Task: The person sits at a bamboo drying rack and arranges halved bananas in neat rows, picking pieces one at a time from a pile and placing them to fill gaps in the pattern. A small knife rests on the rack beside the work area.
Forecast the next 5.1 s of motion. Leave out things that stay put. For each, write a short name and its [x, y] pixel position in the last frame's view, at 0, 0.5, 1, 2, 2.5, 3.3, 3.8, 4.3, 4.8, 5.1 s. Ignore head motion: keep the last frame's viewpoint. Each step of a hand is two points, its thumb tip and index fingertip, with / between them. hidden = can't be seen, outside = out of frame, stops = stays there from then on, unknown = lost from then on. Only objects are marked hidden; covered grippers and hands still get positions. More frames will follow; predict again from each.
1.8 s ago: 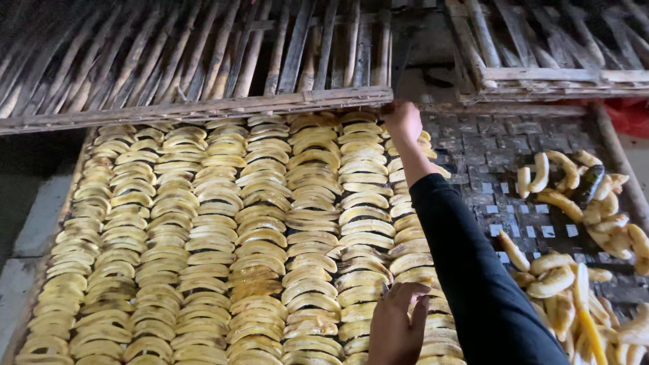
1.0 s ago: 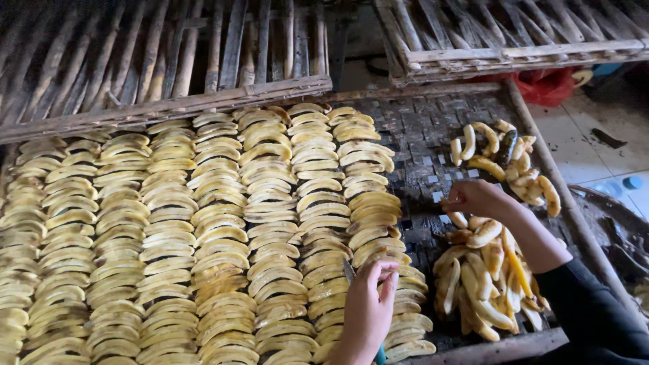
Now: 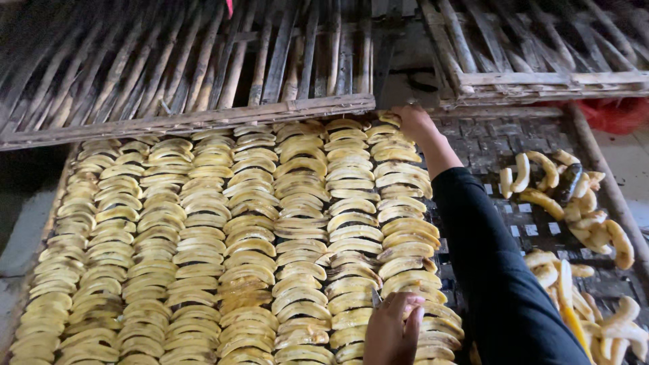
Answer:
small knife with teal handle: [376, 300] [374, 301] [378, 301] [382, 324] [390, 321] [385, 312] [382, 314] [384, 316] [386, 320] [384, 315]
pale yellow banana slice: hidden hidden hidden hidden [563, 263] [474, 163] [434, 117] stops
pale yellow banana slice: hidden hidden hidden hidden hidden [534, 265] [534, 265] [534, 265] [502, 260] [460, 172]
left hand: [418, 310]/[417, 301] [417, 315]/[417, 306] [420, 314]/[420, 306] [418, 326]/[414, 311] [451, 343]/[447, 330] [432, 328]/[429, 316] [431, 338]/[430, 330] [437, 343]/[436, 332] [444, 336]/[442, 327] [441, 335]/[438, 325]
right hand: [385, 110]/[384, 105] [364, 122]/[372, 115] [364, 121]/[368, 114] [495, 253]/[490, 245] [563, 278]/[559, 264] [477, 164]/[468, 158] [437, 109]/[436, 105] [475, 148]/[479, 144] [499, 268]/[497, 254] [469, 161]/[462, 158]

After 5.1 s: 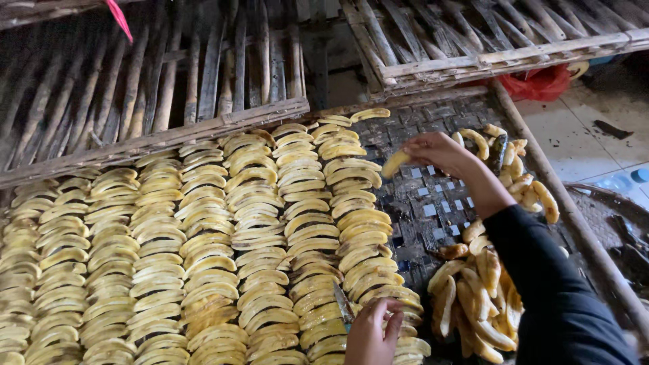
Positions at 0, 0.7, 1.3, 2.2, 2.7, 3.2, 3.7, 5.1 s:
pale yellow banana slice: [396, 162] [373, 123] stops
pale yellow banana slice: hidden hidden [501, 240] [383, 137] [376, 133] stops
pale yellow banana slice: hidden hidden hidden hidden hidden [489, 240] [491, 238] [377, 137]
left hand: [400, 315]/[397, 307] [399, 315]/[394, 307] [407, 322]/[406, 313] [414, 326]/[413, 315] [411, 325]/[408, 317] [415, 329]/[412, 321] [415, 330]/[413, 322] [419, 338]/[416, 323]
right hand: [406, 151]/[401, 149] [392, 117]/[408, 109] [479, 223]/[487, 214] [390, 134]/[388, 132] [371, 126]/[406, 106] [493, 233]/[497, 227] [500, 253]/[504, 229] [384, 133]/[384, 126]

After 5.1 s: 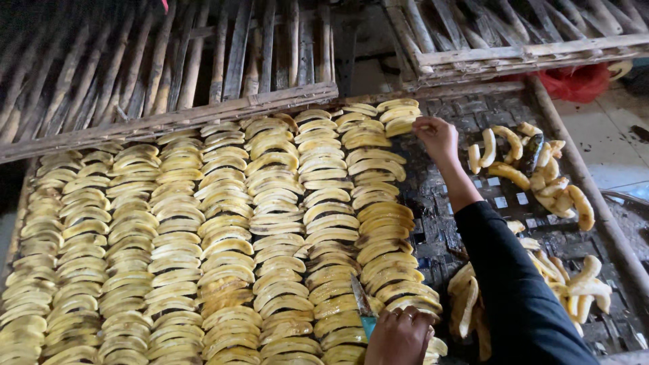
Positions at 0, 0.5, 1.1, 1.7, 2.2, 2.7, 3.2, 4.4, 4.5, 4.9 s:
thin curved banana slice: hidden hidden [580, 279] [420, 150] [408, 141] hidden hidden [412, 137] stops
right hand: [410, 123]/[410, 116] [446, 142]/[445, 135] [554, 252]/[585, 274] [426, 154]/[425, 145] [422, 130]/[419, 117] [380, 120]/[392, 100] [381, 140]/[398, 114] [515, 238]/[527, 235] [507, 239]/[520, 238] [508, 228]/[507, 224]

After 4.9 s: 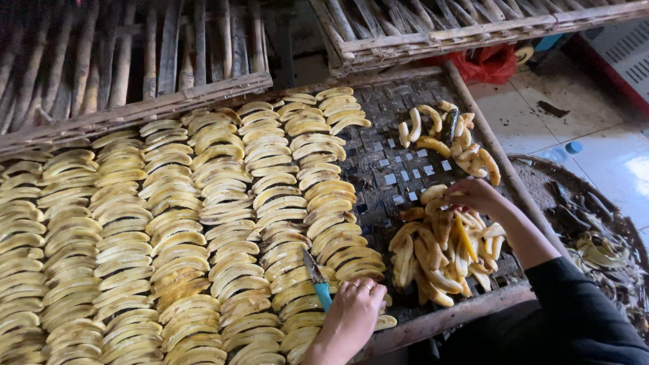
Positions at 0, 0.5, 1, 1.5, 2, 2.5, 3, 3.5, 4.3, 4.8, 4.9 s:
thick peeled banana piece: [433, 193] [434, 193] [435, 187] [464, 191] [500, 195] stops
short banana slice: hidden hidden hidden hidden hidden [473, 219] [365, 136] [353, 130] stops
long curved banana slice: hidden hidden hidden [442, 204] [442, 204] [442, 204] hidden hidden [447, 207] [415, 150] [392, 139]
right hand: [441, 197]/[441, 193] [447, 191]/[444, 181] [431, 197]/[429, 183] [478, 213]/[481, 205] [457, 216]/[467, 212] [465, 217]/[475, 217] [375, 129]/[371, 134] [357, 125]/[357, 128] [452, 196]/[465, 208] [428, 146]/[429, 139] [410, 130]/[410, 124]

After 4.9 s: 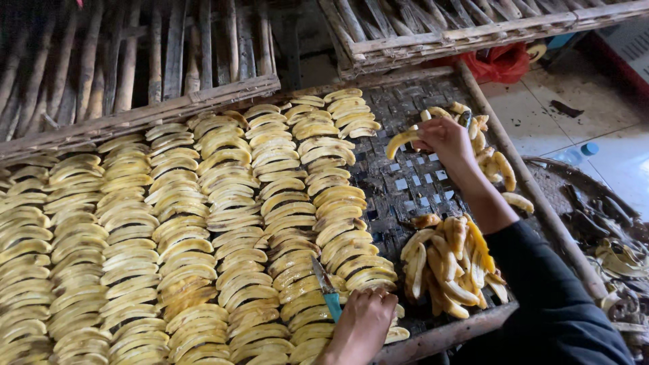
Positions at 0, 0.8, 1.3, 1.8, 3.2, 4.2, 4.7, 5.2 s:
long curved banana slice: [402, 141] [447, 167] stops
banana slice with dark end: hidden hidden hidden [468, 189] [373, 138] stops
narrow browned banana slice: hidden hidden hidden hidden hidden [457, 208] [470, 192] [470, 192]
right hand: [421, 132]/[421, 126] [482, 236]/[509, 236] [490, 228]/[491, 220] [484, 183]/[481, 171] [422, 163]/[418, 159] [446, 212]/[442, 200] [420, 223]/[435, 217] [434, 220]/[435, 212]

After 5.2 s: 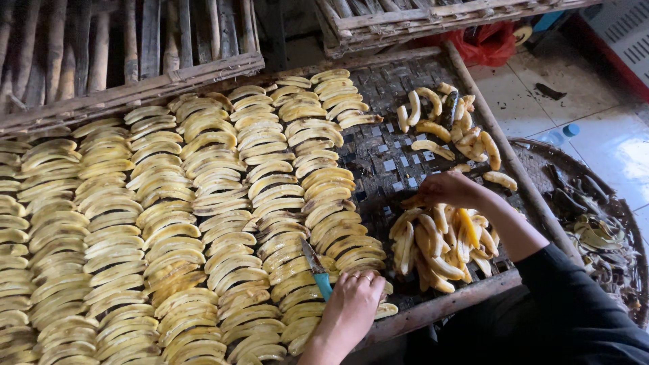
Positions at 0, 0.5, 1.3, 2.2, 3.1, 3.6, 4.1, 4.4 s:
small brown banana piece: [412, 202] [406, 188] [356, 132] stops
pale yellow banana slice: [405, 220] [405, 220] [405, 220] [397, 228] [362, 137] stops
deep yellow banana slice: [469, 227] [469, 227] [469, 227] [469, 227] [469, 227] [469, 227] [469, 227] [465, 214]
right hand: [421, 201]/[422, 194] [413, 183]/[408, 184] [369, 124]/[375, 115] [408, 228]/[404, 217] [390, 133]/[397, 125] [432, 217]/[443, 216] [481, 231]/[484, 222] [462, 220]/[469, 213]

